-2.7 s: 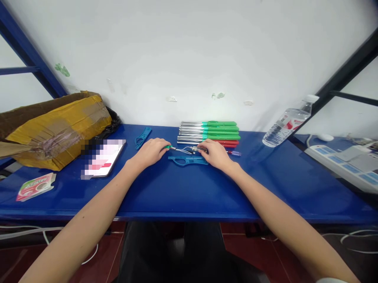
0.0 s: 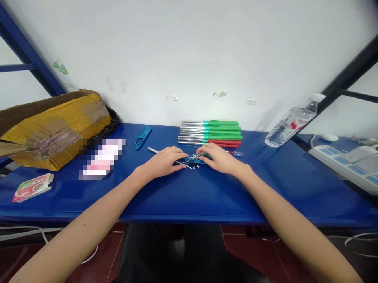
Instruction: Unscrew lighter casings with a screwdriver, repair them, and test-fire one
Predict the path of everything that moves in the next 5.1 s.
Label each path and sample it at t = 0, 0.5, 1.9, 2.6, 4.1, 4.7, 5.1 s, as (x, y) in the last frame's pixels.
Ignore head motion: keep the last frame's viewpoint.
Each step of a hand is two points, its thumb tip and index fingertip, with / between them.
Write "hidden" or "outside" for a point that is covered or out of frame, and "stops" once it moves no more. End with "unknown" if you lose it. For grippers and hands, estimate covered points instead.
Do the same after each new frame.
left hand: (186, 167)/(190, 158) (185, 167)/(191, 156) (184, 165)/(191, 159) (184, 165)/(192, 158) (184, 164)/(188, 154) (185, 166)/(187, 151) (181, 164)/(183, 147)
right hand: (201, 158)/(197, 156) (197, 159)/(193, 157) (198, 159)/(193, 157) (198, 158)/(195, 159) (209, 153)/(200, 154) (205, 154)/(199, 154) (202, 156)/(195, 153)

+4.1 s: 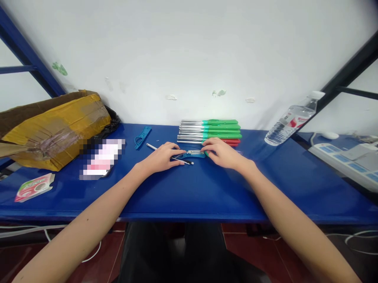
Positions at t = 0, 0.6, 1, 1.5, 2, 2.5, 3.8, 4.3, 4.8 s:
blue lighter casing half: (190, 156) (190, 155) (188, 155) (188, 156) (183, 156) (183, 155) (183, 151) (184, 153) (185, 155)
left hand: (184, 163)/(187, 153) (185, 165)/(186, 151) (181, 163)/(182, 146) (183, 166)/(186, 154) (170, 159)/(174, 151) (163, 156)/(165, 156) (164, 151)/(167, 150) (174, 156)/(176, 146) (177, 159)/(178, 153)
right hand: (208, 152)/(200, 153) (205, 153)/(199, 153) (201, 155)/(194, 152) (199, 157)/(192, 152) (194, 161)/(190, 160) (192, 163)/(192, 163) (195, 155)/(193, 156) (196, 156)/(193, 156) (198, 161)/(197, 160)

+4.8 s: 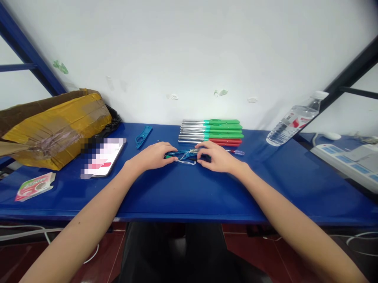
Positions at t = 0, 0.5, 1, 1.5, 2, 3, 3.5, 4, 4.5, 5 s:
left hand: (178, 159)/(179, 153) (175, 162)/(176, 153) (168, 159)/(169, 158) (167, 156)/(170, 155) (168, 150)/(172, 149) (164, 152)/(174, 151) (167, 153)/(173, 153) (169, 153)/(174, 154) (163, 153)/(168, 153) (162, 154)/(164, 153)
right hand: (199, 161)/(199, 160) (194, 162)/(189, 153) stops

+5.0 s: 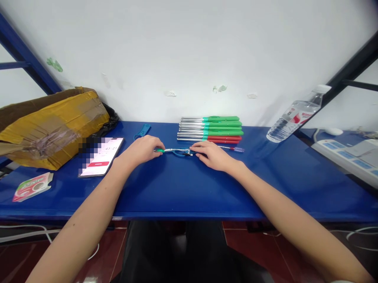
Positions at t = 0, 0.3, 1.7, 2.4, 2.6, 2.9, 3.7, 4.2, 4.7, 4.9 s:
lighter inner assembly with metal tube and green collar: (167, 150) (167, 150) (174, 150) stops
left hand: (160, 152)/(163, 152) (163, 150)/(163, 152) (173, 151)/(176, 149) (177, 149)/(179, 150) (177, 148)/(178, 150) (175, 149)/(177, 151) (181, 150)/(180, 150) stops

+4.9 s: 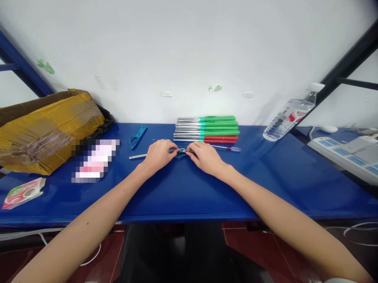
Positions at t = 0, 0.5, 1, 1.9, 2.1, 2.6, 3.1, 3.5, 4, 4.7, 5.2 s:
lighter inner assembly with metal tube and green collar: (172, 151) (172, 151) (172, 150) (171, 153) (166, 154) (164, 154) (167, 153) (166, 154) (166, 153) (170, 153) (170, 153)
small green plastic trigger: hidden hidden hidden hidden hidden hidden hidden (209, 153) (207, 152) (185, 150) (185, 150)
left hand: (176, 150)/(177, 152) (176, 151)/(178, 152) (171, 149)/(176, 151) (174, 151)/(177, 150) (162, 141)/(167, 139) (152, 137)/(154, 136) (160, 151)/(168, 149) (160, 155)/(165, 152) (162, 154)/(167, 154) (180, 153)/(184, 147) (179, 151)/(180, 153)
right hand: (188, 153)/(188, 154) (189, 153)/(189, 154) (189, 153)/(189, 154) (190, 152)/(189, 153) (190, 153)/(189, 154) (191, 154)/(190, 154) (199, 147)/(197, 147) (209, 140)/(205, 142) (210, 153)/(207, 152) (189, 151)/(185, 150) (189, 150)/(184, 142)

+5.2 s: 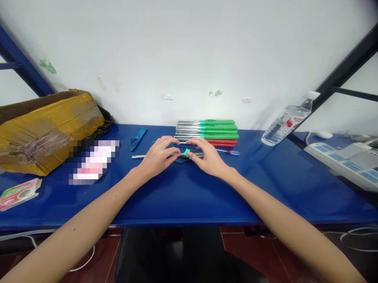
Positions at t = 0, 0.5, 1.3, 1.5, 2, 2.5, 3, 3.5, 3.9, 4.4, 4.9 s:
small green plastic trigger: (185, 153) (185, 154) (184, 152) (185, 153) (185, 152) (184, 153) (178, 152) (178, 154) (179, 155) stops
left hand: (179, 153)/(180, 156) (180, 155)/(180, 156) (181, 156)/(183, 150) (183, 157)/(184, 153) (184, 156)/(185, 146) (183, 157)/(184, 151) (177, 156)/(179, 150) (177, 158)/(178, 154) (180, 158)/(181, 155) stops
right hand: (189, 153)/(185, 145) (190, 153)/(189, 153) (189, 153)/(187, 153) (189, 155)/(186, 149) (189, 153)/(189, 154) (188, 152)/(187, 154) (190, 159)/(187, 158) (191, 157)/(190, 158) stops

